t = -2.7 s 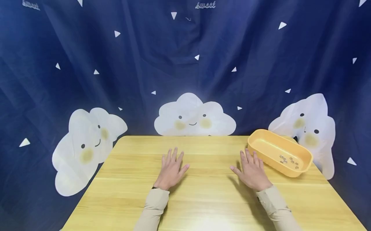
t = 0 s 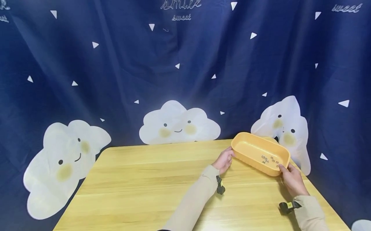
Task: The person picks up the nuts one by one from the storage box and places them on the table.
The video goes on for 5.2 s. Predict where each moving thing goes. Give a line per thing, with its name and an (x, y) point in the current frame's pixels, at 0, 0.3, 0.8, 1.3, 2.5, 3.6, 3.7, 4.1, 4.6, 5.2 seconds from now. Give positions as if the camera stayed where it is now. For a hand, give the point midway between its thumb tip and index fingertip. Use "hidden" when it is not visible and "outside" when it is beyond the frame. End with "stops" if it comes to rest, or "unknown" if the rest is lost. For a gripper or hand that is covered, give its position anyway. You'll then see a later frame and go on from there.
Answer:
yellow plastic storage box: (260, 154) (255, 154) (242, 157) (230, 162) (230, 162) (220, 167) (220, 167) (219, 168) (219, 168) (222, 170)
left hand: (234, 151) (229, 152) (215, 160) (200, 166) (203, 154) (192, 163) (191, 163) (191, 165) (191, 166) (193, 167)
right hand: (282, 162) (277, 161) (264, 163) (256, 165) (258, 159) (246, 159) (245, 159) (243, 159) (242, 162) (247, 166)

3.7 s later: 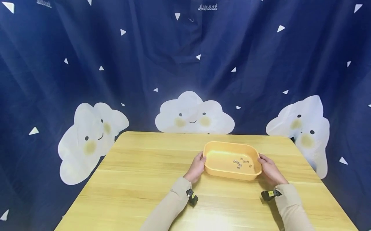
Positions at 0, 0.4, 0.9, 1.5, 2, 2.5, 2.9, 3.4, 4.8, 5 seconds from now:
yellow plastic storage box: (232, 160) (231, 161) (231, 161) (234, 163) (223, 162) (202, 161) (189, 159) (181, 159) (176, 159) (176, 160)
left hand: (204, 154) (203, 156) (203, 157) (206, 157) (195, 154) (177, 153) (164, 153) (154, 156) (148, 159) (148, 159)
right hand: (258, 155) (257, 155) (255, 158) (260, 163) (248, 162) (225, 159) (212, 158) (203, 155) (199, 157) (200, 158)

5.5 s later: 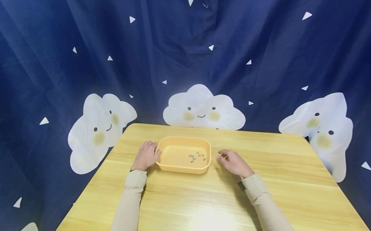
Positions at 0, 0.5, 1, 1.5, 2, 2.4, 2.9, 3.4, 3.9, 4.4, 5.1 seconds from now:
right hand: (217, 155) (221, 154) (219, 151) (208, 148) (200, 151) (197, 151) (192, 154) (189, 154) (189, 153) (189, 155) (191, 157)

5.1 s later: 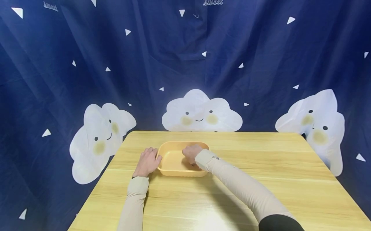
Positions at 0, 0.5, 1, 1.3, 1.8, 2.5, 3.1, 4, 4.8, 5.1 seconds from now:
small silver metal nut: hidden hidden hidden hidden hidden hidden hidden (203, 155) (214, 153) (217, 156)
right hand: (190, 160) (190, 160) (190, 161) (190, 161) (191, 161) (194, 161) (200, 156) (206, 153) (216, 153) (219, 156)

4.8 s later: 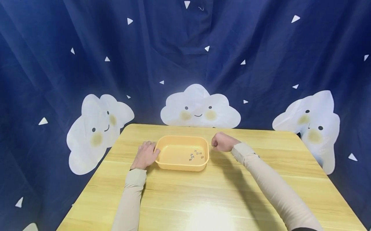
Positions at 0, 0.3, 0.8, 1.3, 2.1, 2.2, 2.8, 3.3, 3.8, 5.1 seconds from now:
small silver metal nut: (212, 149) (215, 152) (214, 155) (216, 155) (216, 155) (216, 155) (216, 155) (216, 155) (216, 155) hidden
right hand: (215, 149) (217, 152) (214, 157) (215, 156) (215, 157) (215, 157) (216, 157) (216, 152) (211, 145) (194, 152)

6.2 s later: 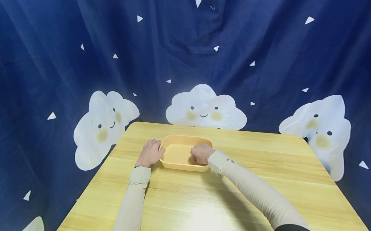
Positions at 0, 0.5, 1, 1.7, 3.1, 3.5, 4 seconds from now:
right hand: (197, 160) (196, 159) (197, 158) (197, 159) (197, 161) (198, 160) (204, 155)

